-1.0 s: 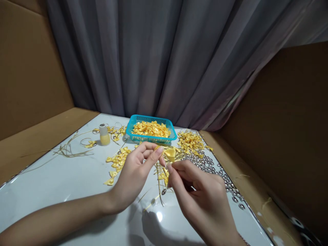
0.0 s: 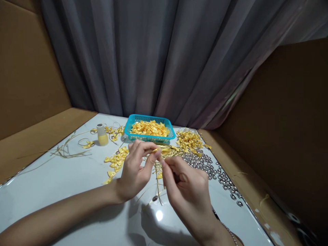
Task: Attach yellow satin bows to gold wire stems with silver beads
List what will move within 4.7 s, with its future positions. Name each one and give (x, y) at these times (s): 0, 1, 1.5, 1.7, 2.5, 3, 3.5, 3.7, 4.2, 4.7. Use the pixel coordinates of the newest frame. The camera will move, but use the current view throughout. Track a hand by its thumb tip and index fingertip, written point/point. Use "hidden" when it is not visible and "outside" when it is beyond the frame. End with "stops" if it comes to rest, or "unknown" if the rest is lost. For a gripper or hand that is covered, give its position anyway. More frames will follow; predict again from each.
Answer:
yellow satin bow with silver bell and gold cord: (160, 151) (162, 153) (163, 151) (166, 155) (170, 162) (169, 158) (170, 161) (182, 193) (179, 179) (182, 186)
left hand: (157, 152)/(157, 151) (156, 152)/(160, 149) (156, 151)/(159, 151) (160, 153)/(162, 154) (163, 160)/(165, 163) (164, 155)/(164, 157) (165, 157)/(166, 159) (175, 178)/(173, 184) (172, 174)/(174, 179) (170, 182)/(174, 186)
right hand: (167, 164)/(162, 174) (169, 168)/(160, 170) (168, 157)/(174, 153) (178, 143)/(177, 162) (164, 148)/(168, 160) (162, 145)/(168, 164) (163, 151)/(166, 163) (159, 147)/(171, 161) (169, 134)/(177, 147) unknown

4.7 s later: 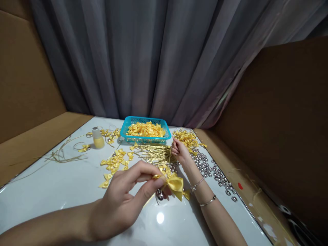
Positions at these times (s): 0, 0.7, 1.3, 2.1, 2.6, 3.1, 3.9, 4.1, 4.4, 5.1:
yellow satin bow with silver bell and gold cord: (170, 182) (154, 143) (153, 141) (152, 141) (150, 139) (155, 148) (162, 159) (162, 159) (161, 152) (163, 159)
left hand: (159, 179)/(163, 183) (151, 143)/(146, 148) (148, 139)/(145, 144) (149, 140)/(145, 146) (148, 137)/(144, 143) (153, 143)/(149, 150) (158, 155)/(156, 160) (158, 154)/(156, 160) (156, 149)/(156, 154) (159, 155)/(157, 161)

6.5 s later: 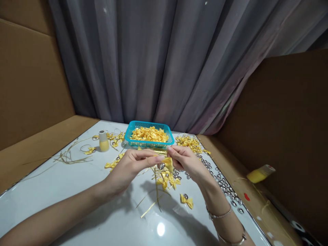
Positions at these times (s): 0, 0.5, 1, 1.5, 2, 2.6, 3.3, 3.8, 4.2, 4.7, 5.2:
yellow satin bow with silver bell and gold cord: (167, 163) (164, 157) (163, 156) (163, 157) (161, 158) (164, 160) (164, 169) (166, 165) (166, 168) (164, 171) (167, 164)
left hand: (163, 159)/(164, 168) (161, 154)/(163, 166) (162, 152)/(162, 162) (162, 153)/(164, 155) (157, 152)/(159, 154) (160, 156)/(161, 165) (164, 168)/(160, 169) (162, 161)/(162, 172) (164, 167)/(162, 179) (164, 166)/(160, 180) (163, 157)/(164, 173)
right hand: (168, 146)/(173, 162) (158, 163)/(166, 173) (161, 162)/(176, 170) (170, 156)/(178, 172) (175, 153)/(185, 168) (177, 152)/(172, 166) (160, 174)/(167, 174) (163, 175)/(174, 176) (161, 180)/(170, 182) (162, 180)/(169, 179) (166, 167)/(168, 174)

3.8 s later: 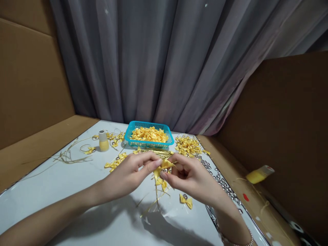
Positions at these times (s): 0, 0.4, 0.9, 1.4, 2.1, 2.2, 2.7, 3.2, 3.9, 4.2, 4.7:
yellow satin bow with silver bell and gold cord: (165, 165) (166, 168) (163, 171) (166, 164) (159, 192) (163, 191) (166, 176) (166, 172) (168, 167) (168, 166) (162, 167)
left hand: (161, 161)/(161, 172) (163, 167)/(162, 179) (164, 166)/(160, 180) (162, 157)/(163, 173) (169, 169)/(177, 175) (173, 183)/(180, 178) (171, 179)/(171, 170) (171, 175)/(174, 172) (165, 166)/(164, 183) (164, 165)/(163, 180) (166, 169)/(164, 177)
right hand: (162, 175)/(173, 176) (160, 180)/(169, 181) (161, 180)/(168, 179) (165, 167)/(167, 174) (170, 162)/(169, 170) (172, 161)/(171, 169) (175, 163)/(180, 168) (167, 163)/(174, 173) (162, 176)/(171, 170) (164, 174)/(171, 171) (164, 168)/(169, 170)

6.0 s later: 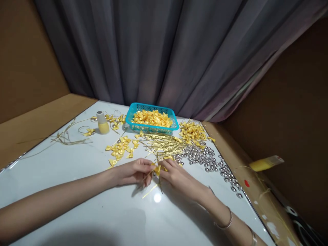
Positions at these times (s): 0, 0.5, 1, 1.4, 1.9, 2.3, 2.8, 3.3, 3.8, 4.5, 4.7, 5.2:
yellow satin bow with silver bell and gold cord: (156, 170) (151, 174) (171, 178) (170, 180) (171, 191) (168, 196) (172, 186) (161, 177) (158, 184) (158, 203) stops
gold wire twist tie: (159, 178) (176, 138) (173, 174) (175, 170) (180, 175) (176, 176) (177, 172) (174, 173) (171, 184) (168, 198) stops
left hand: (154, 166)/(150, 173) (150, 172)/(144, 176) (169, 174)/(174, 180) (167, 176)/(170, 178) (168, 184)/(172, 189) (165, 189)/(170, 197) (167, 182)/(174, 187) (161, 173)/(160, 177) (159, 179)/(158, 183) (158, 198)/(157, 203) (159, 198)/(157, 205) (159, 199)/(159, 205)
right hand: (167, 173)/(161, 177) (183, 141)/(185, 143) (172, 160)/(169, 156) (177, 159)/(176, 155) (179, 161)/(177, 156) (178, 160)/(180, 159) (177, 163)/(177, 161) (180, 170)/(176, 172) (178, 186)/(175, 186) (171, 207)/(165, 208) (167, 203)/(166, 210) (168, 205)/(164, 205)

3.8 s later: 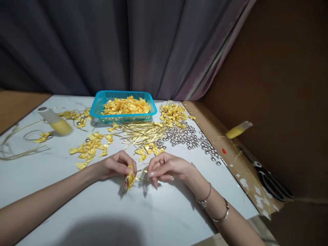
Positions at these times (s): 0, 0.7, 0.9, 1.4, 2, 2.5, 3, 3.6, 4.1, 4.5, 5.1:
yellow satin bow with silver bell and gold cord: (130, 178) (131, 198) (132, 199) (133, 198) (131, 200) (130, 201) (130, 201) (133, 206) (136, 198) (136, 199) (132, 149)
gold wire twist tie: (140, 176) (138, 193) (138, 191) (139, 193) (138, 194) (137, 195) (137, 197) (138, 199) (140, 187) (137, 188) (130, 141)
left hand: (130, 173)/(131, 177) (132, 193)/(132, 198) (133, 193)/(133, 200) (134, 193)/(135, 199) (132, 193)/(133, 199) (132, 195)/(132, 200) (132, 195)/(132, 200) (133, 198)/(137, 204) (137, 194)/(140, 198) (137, 196)/(139, 199) (118, 134)/(127, 137)
right hand: (152, 175)/(150, 174) (143, 200)/(140, 201) (140, 196)/(142, 202) (142, 197)/(140, 198) (143, 198)/(140, 196) (142, 197)/(139, 197) (141, 198)/(138, 200) (142, 198)/(138, 200) (143, 196)/(140, 196) (140, 193)/(136, 196) (155, 149)/(149, 162)

